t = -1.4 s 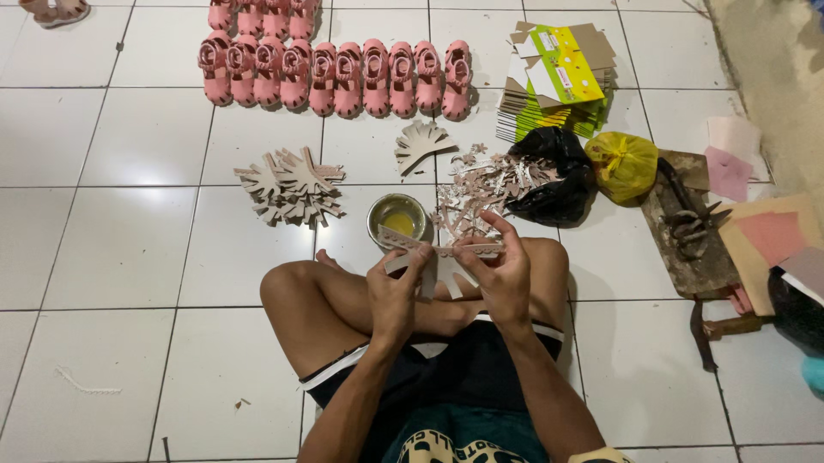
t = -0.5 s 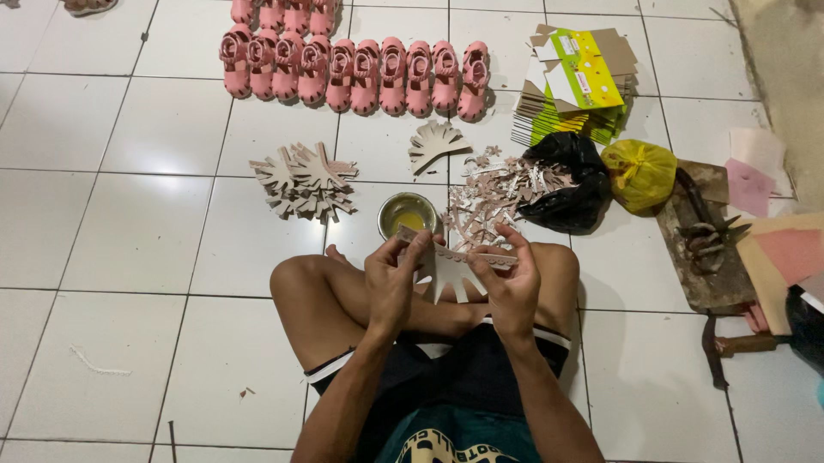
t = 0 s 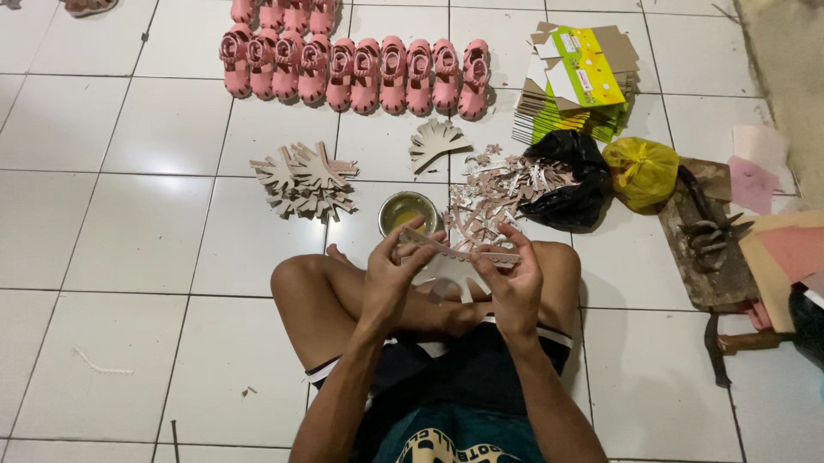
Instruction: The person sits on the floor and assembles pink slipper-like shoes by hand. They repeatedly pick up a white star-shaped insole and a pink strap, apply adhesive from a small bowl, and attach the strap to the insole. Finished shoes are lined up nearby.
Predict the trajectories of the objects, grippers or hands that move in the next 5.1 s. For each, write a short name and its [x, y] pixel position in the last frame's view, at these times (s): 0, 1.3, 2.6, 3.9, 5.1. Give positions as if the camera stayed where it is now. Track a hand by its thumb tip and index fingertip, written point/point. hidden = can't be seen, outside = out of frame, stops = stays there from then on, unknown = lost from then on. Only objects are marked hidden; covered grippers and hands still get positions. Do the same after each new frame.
white star-shaped insole with pink strap: [447, 268] [434, 261] [424, 276] [320, 169] [320, 169]
white star-shaped insole: [436, 141] [436, 141] [436, 141] [439, 144] [352, 286]
left hand: [432, 247]/[424, 223] [429, 253]/[423, 240] [426, 256]/[427, 245] [420, 155]/[415, 151] [344, 288]/[342, 278]
right hand: [476, 257]/[498, 226] [493, 247]/[507, 222] [446, 280]/[456, 246] [490, 242]/[490, 227] [401, 249]/[411, 232]

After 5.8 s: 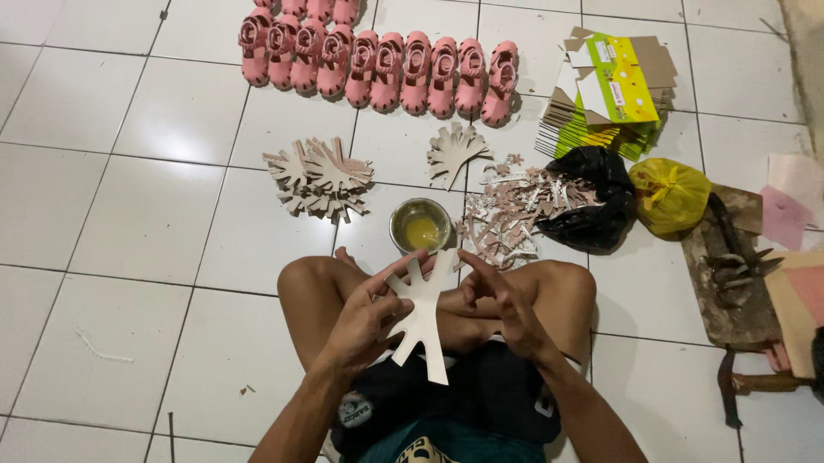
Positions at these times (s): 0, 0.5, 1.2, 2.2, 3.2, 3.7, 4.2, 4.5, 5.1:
white star-shaped insole: [422, 309] [430, 323] [435, 313] [439, 271] [430, 258] [334, 271] [364, 252] [419, 253] [432, 257]
left hand: [406, 310]/[422, 256] [415, 316]/[436, 258] [418, 308]/[438, 246] [430, 289]/[441, 286] [424, 281]/[432, 277] [354, 296]/[346, 284] [379, 288]/[376, 279] [413, 296]/[418, 278] [425, 305]/[434, 286]
right hand: [505, 296]/[463, 255] [508, 314]/[467, 264] [481, 339]/[455, 295] [462, 302]/[456, 275] [463, 312]/[445, 293] [413, 255]/[428, 225] [429, 268]/[443, 256] [495, 289]/[456, 261] [486, 331]/[442, 297]

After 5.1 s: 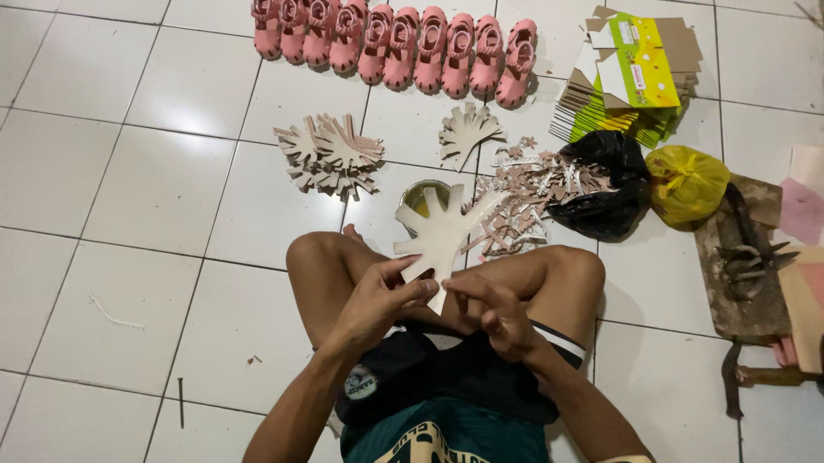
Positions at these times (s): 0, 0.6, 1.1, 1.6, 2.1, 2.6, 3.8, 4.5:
white star-shaped insole: [442, 235] [434, 226] [432, 221] [396, 222] [411, 242] [421, 258] [463, 271] [458, 271]
left hand: [432, 283]/[442, 265] [427, 277]/[433, 264] [425, 269]/[430, 253] [410, 260]/[412, 251] [406, 249]/[408, 265] [407, 253]/[404, 239] [446, 237]/[449, 232] [445, 236]/[450, 233]
right hand: [493, 311]/[450, 276] [477, 320]/[450, 284] [471, 320]/[444, 281] [505, 253]/[527, 223] [481, 214]/[504, 174] [477, 212]/[501, 170] [472, 260]/[514, 202] [465, 261]/[501, 204]

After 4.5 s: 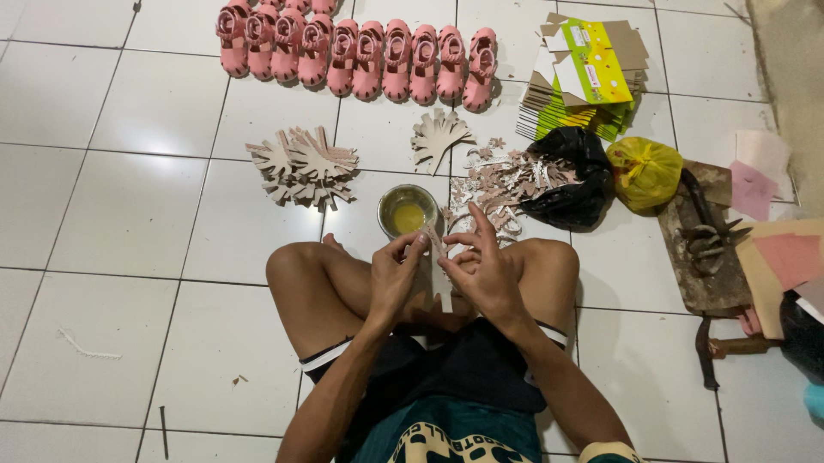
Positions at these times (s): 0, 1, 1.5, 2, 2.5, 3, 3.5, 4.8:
white star-shaped insole: [438, 273] [431, 271] [430, 271] [434, 272] [429, 263] [428, 262] [427, 263] [422, 256]
thin pink strap: [448, 230] [429, 248] [427, 248] [431, 241] [430, 243] [432, 244] [431, 245] [420, 243]
left hand: [423, 239]/[427, 236] [417, 234]/[422, 231] [415, 235]/[420, 230] [426, 244]/[427, 235] [413, 239]/[413, 235] [423, 244]/[425, 241] [418, 244]/[420, 238] [413, 247]/[405, 238]
right hand: [444, 261]/[474, 203] [436, 263]/[457, 214] [432, 264]/[449, 211] [434, 261]/[452, 210] [439, 259]/[450, 213] [444, 257]/[458, 213] [447, 254]/[461, 211] [458, 250]/[484, 208]

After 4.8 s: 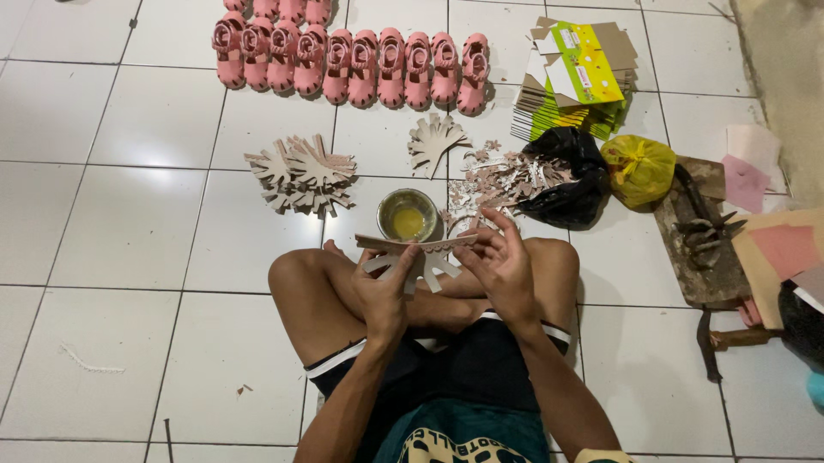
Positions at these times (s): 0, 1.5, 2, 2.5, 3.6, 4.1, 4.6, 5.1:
white star-shaped insole: [422, 258] [430, 263] [434, 269] [434, 272] [433, 263] [427, 260] stops
thin pink strap: [420, 246] [436, 250] [437, 255] [436, 257] [441, 249] [427, 245] stops
left hand: [413, 250]/[405, 241] [421, 243]/[422, 243] [414, 240]/[422, 246] [407, 234]/[417, 230] [430, 252]/[435, 246] [423, 252]/[424, 248] stops
right hand: [458, 251]/[482, 209] [455, 255]/[476, 221] [455, 264]/[476, 232] [457, 264]/[477, 235] [453, 250]/[477, 216] [478, 238]/[498, 209] stops

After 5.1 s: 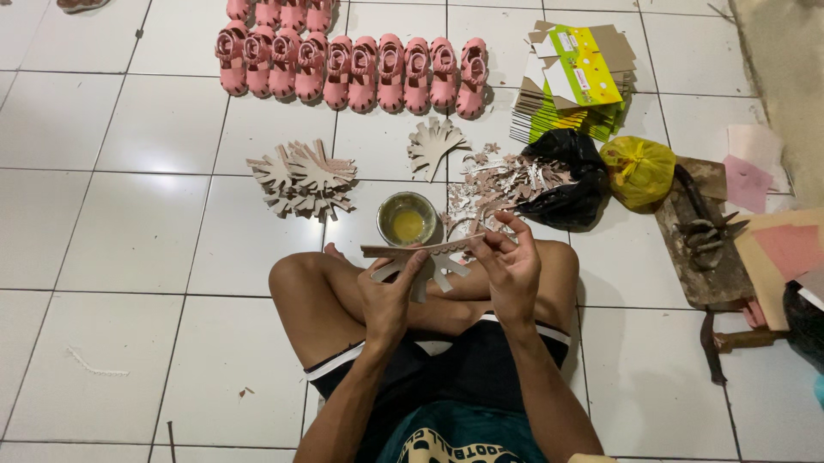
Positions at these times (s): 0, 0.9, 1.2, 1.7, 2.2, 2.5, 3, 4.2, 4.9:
white star-shaped insole: [425, 264] [424, 259] [438, 281] [442, 303] [394, 244] [304, 170] [319, 166] stops
thin pink strap: [424, 251] [428, 247] [442, 272] [446, 291] [404, 243] hidden hidden hidden hidden
white star-shaped insole: [435, 144] [435, 144] [435, 144] [435, 144] [435, 144] [435, 144] [437, 141] [389, 266] [356, 300]
left hand: [423, 257]/[421, 247] [423, 243]/[417, 244] [441, 275]/[438, 272] [447, 291]/[438, 290] [394, 244]/[386, 231] [326, 160]/[290, 148] [414, 157]/[413, 147] [391, 261]/[392, 258] [352, 298]/[354, 279]
right hand: [475, 240]/[495, 213] [466, 267]/[471, 225] [448, 266]/[461, 223] [451, 257]/[469, 216] [472, 246]/[491, 206] [473, 240]/[487, 210] [469, 219]/[487, 200] [411, 270]/[437, 230] [400, 250]/[411, 225]

